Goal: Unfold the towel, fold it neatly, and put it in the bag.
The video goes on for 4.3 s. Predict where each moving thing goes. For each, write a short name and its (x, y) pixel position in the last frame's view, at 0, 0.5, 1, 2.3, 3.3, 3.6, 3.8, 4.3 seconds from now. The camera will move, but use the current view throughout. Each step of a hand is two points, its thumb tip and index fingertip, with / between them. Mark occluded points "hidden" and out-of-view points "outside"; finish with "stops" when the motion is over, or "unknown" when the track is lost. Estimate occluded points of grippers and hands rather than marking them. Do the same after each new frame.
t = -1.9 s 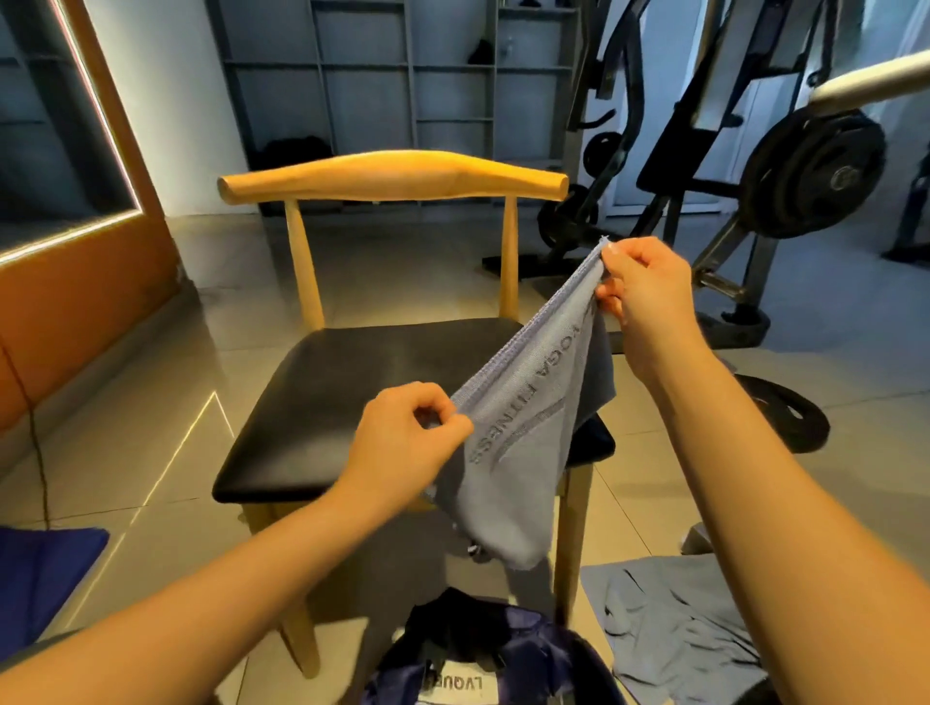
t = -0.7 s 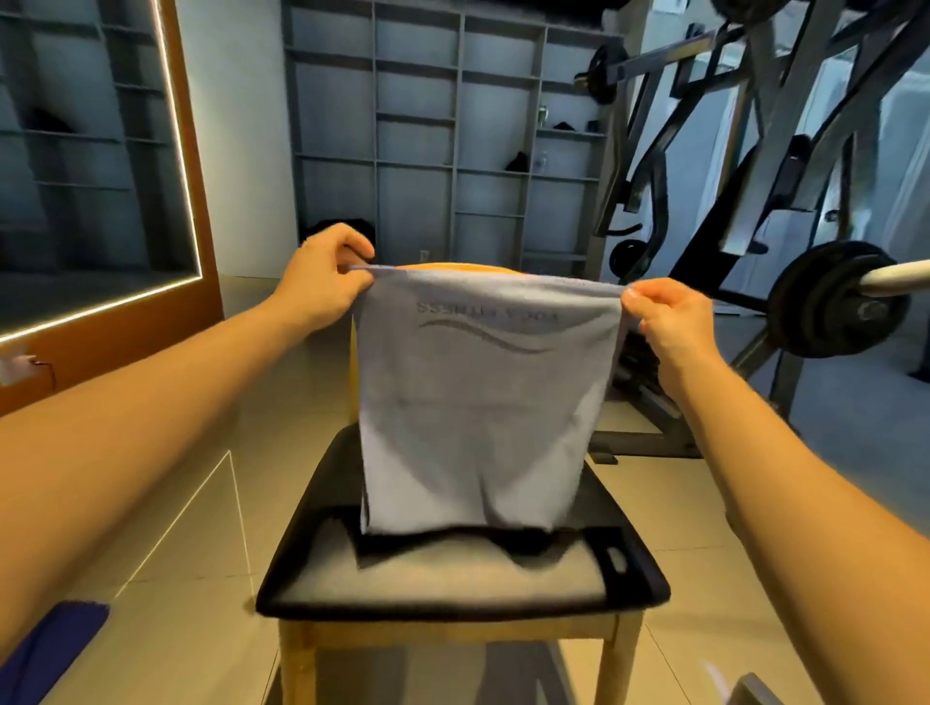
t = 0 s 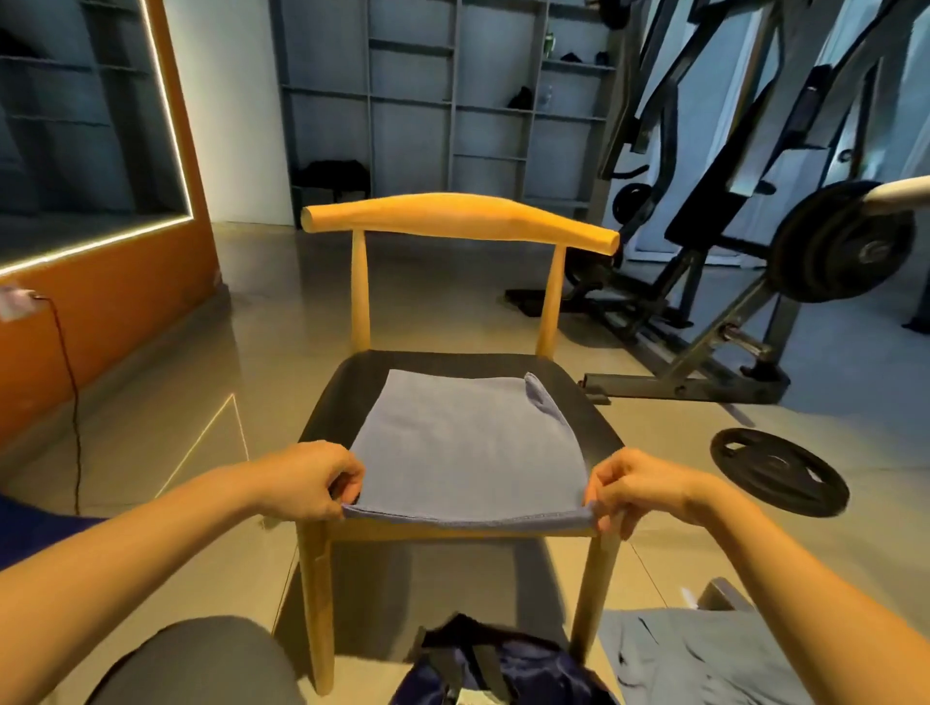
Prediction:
blue-grey towel: (468, 448) (461, 464) (464, 463) (469, 424) (467, 429) (472, 417) (463, 421) (470, 407)
left hand: (348, 512)/(342, 506) (401, 376)/(394, 376) (384, 369)/(386, 373) (358, 405)/(370, 406) (390, 404)/(378, 406) (405, 433)/(403, 445) (405, 437)/(392, 428) (404, 435)/(411, 434)
right hand: (588, 506)/(587, 513) (539, 380)/(546, 388) (539, 371)/(545, 376) (576, 404)/(566, 403) (536, 387)/(545, 383) (504, 341)/(509, 325) (474, 393)/(478, 395) (480, 483)/(470, 473)

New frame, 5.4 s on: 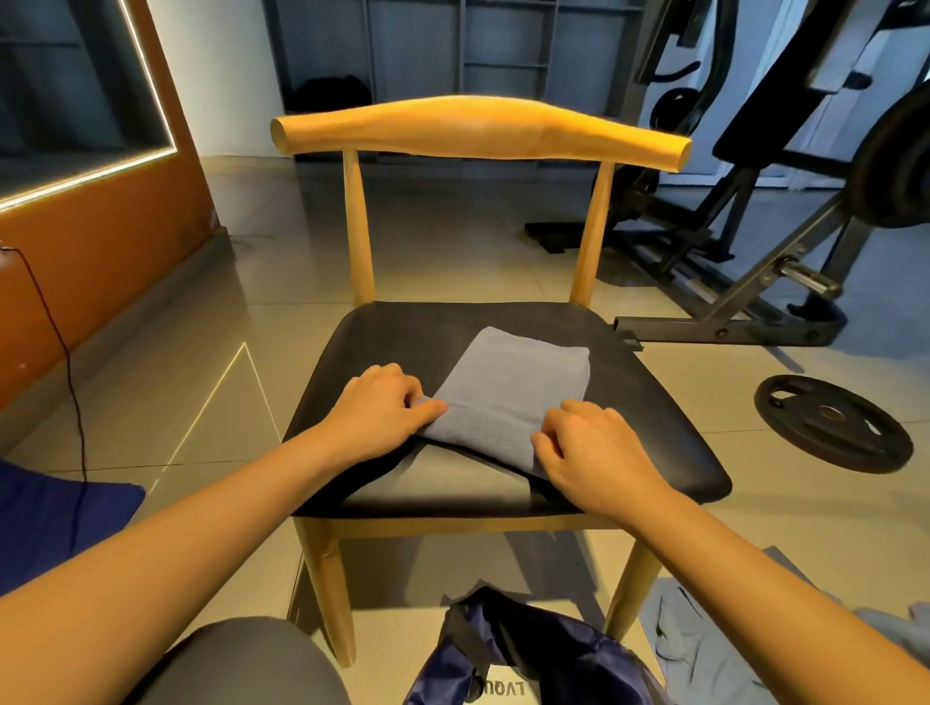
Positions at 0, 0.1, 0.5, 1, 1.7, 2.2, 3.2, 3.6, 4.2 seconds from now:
blue-grey towel: (509, 395) (507, 394) (514, 391) (514, 381) (507, 364) (510, 356) (527, 396) (618, 561) outside
left hand: (444, 398)/(413, 421) (445, 395)/(424, 401) (450, 402)/(447, 408) (478, 382)/(469, 378) (488, 361)/(488, 367) (494, 344)/(502, 343) (520, 369)/(500, 386) (608, 465)/(580, 484) (544, 684)/(530, 676)
right hand: (541, 426)/(555, 447) (540, 431)/(551, 438) (540, 426)/(560, 449) (544, 397)/(539, 403) (531, 375)/(538, 364) (532, 362)/(528, 348) (566, 379)/(552, 376) (618, 553)/(582, 513) outside

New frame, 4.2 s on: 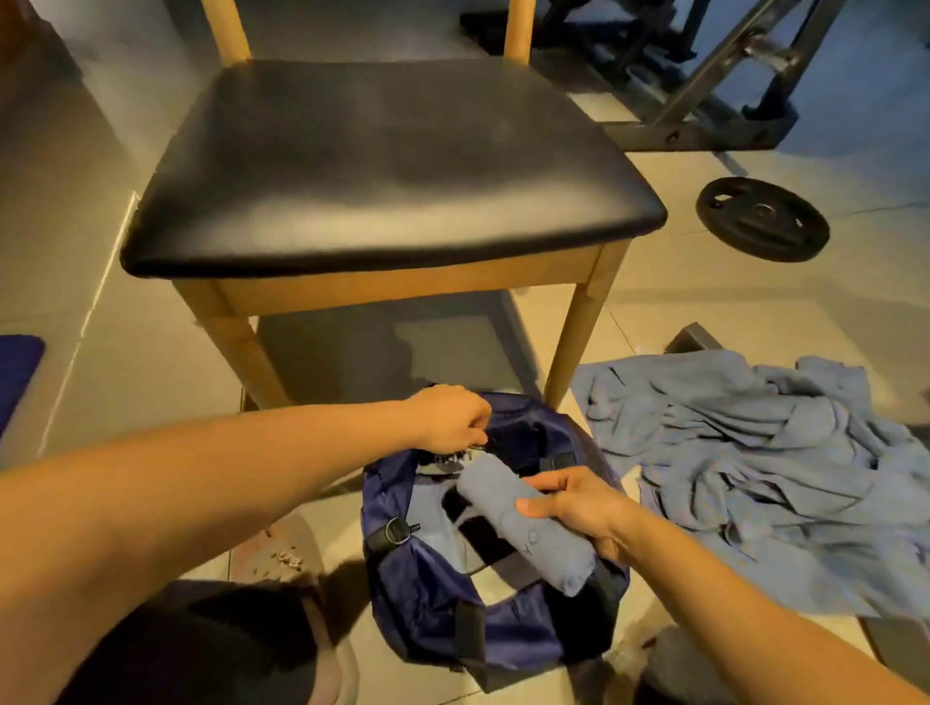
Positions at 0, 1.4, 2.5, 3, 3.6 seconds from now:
blue-grey towel: (523, 520) (479, 539) (470, 532) hidden hidden
blue-grey towel: hidden hidden hidden (707, 473) (752, 439)
left hand: (484, 436)/(471, 433) (480, 545)/(466, 497) (490, 506)/(478, 487) (680, 465)/(669, 458) (730, 420)/(723, 423)
right hand: (519, 508)/(515, 499) (505, 552)/(502, 535) (533, 521)/(538, 532) (750, 479)/(750, 455) (770, 475)/(801, 465)

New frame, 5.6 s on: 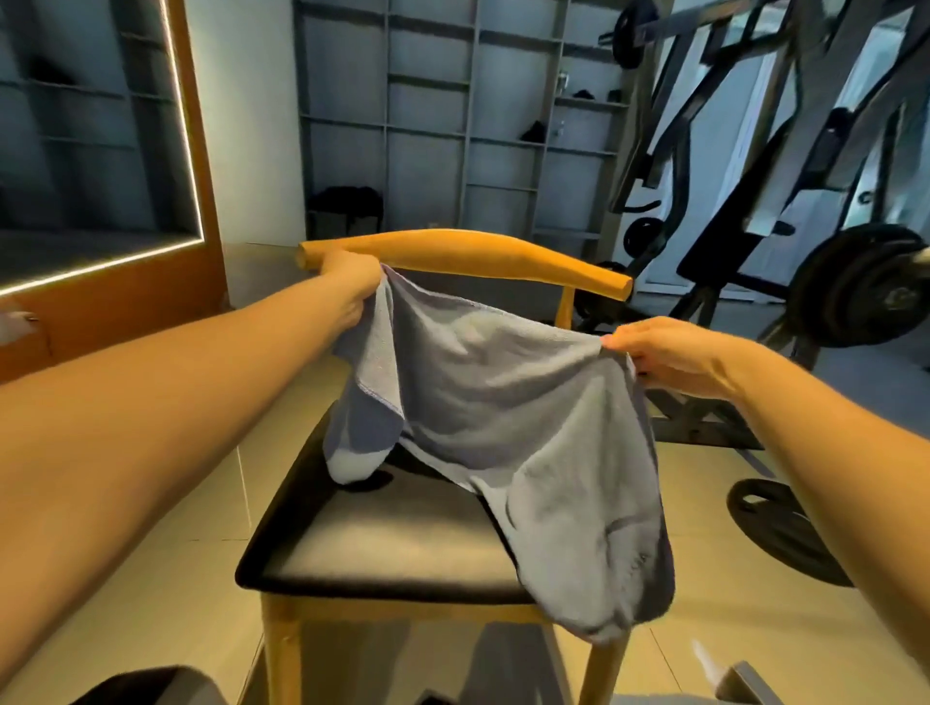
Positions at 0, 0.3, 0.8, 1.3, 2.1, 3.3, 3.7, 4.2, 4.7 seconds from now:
blue-grey towel: (509, 422) (506, 375) (465, 485) (449, 492) (494, 479) (512, 507) (525, 494) (522, 499) (543, 528)
left hand: (379, 268)/(365, 266) (398, 221)/(403, 226) (428, 500)/(431, 504) (339, 529)/(342, 521) (478, 418)/(477, 434) (567, 452)/(563, 454) (451, 498)/(448, 496) (405, 451)/(414, 453) (527, 461)/(531, 461)
right hand: (596, 344)/(597, 366) (585, 250)/(585, 270) (524, 544)/(536, 559) (533, 456)/(561, 469) (571, 406)/(566, 412) (572, 451)/(561, 455) (631, 442)/(614, 453) (650, 488)/(627, 498) (658, 550)/(631, 572)

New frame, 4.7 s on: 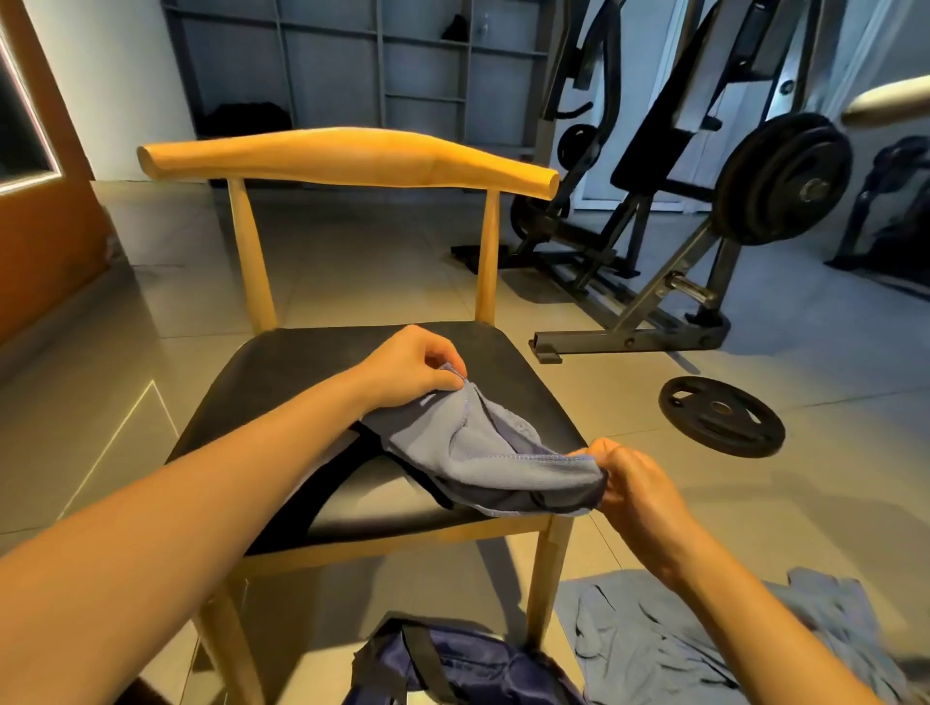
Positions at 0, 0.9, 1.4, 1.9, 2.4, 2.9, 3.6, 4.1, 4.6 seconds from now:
blue-grey towel: (480, 448) (485, 371) (498, 409) (491, 415) (453, 325) (374, 252) (402, 431) (395, 432) (383, 398)
left hand: (458, 382)/(463, 381) (426, 276)/(430, 278) (397, 426)/(393, 426) (377, 433)/(382, 429) (275, 219)/(284, 226) outside (275, 310)/(276, 308) (298, 333)/(305, 328) (421, 411)/(423, 405)
right hand: (595, 452)/(570, 478) (631, 350)/(615, 359) (602, 317)/(588, 327) (621, 349)/(607, 358) (638, 218)/(633, 240) outside (524, 292)/(520, 299) (476, 321)/(470, 333) (491, 417)/(491, 426)

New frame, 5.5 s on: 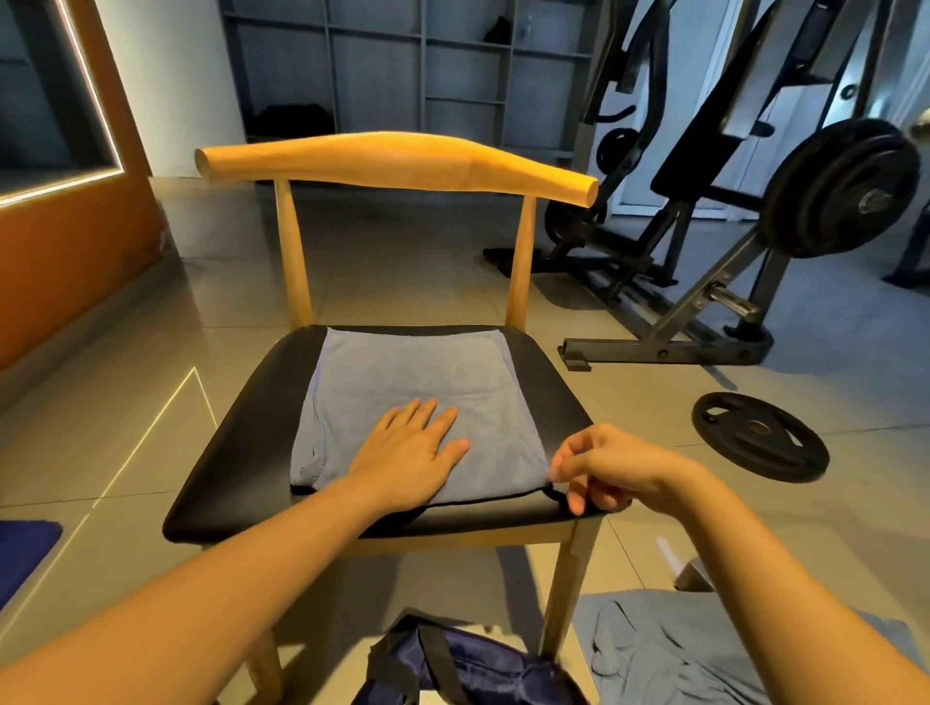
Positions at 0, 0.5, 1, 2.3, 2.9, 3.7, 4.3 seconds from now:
blue-grey towel: (421, 410) (417, 412) (411, 420) (421, 421) (424, 425) (434, 411) (415, 383)
left hand: (463, 437)/(452, 401) (453, 430)/(446, 406) (319, 466)/(296, 477) (305, 505)/(313, 492) (246, 404)/(266, 411) (347, 362)/(326, 376) (339, 300)/(341, 288)
right hand: (550, 472)/(554, 485) (542, 448)/(549, 465) (484, 467)/(479, 470) (558, 483)/(551, 481) (589, 404)/(580, 418) (521, 365)/(529, 371) (494, 380)/(488, 385)

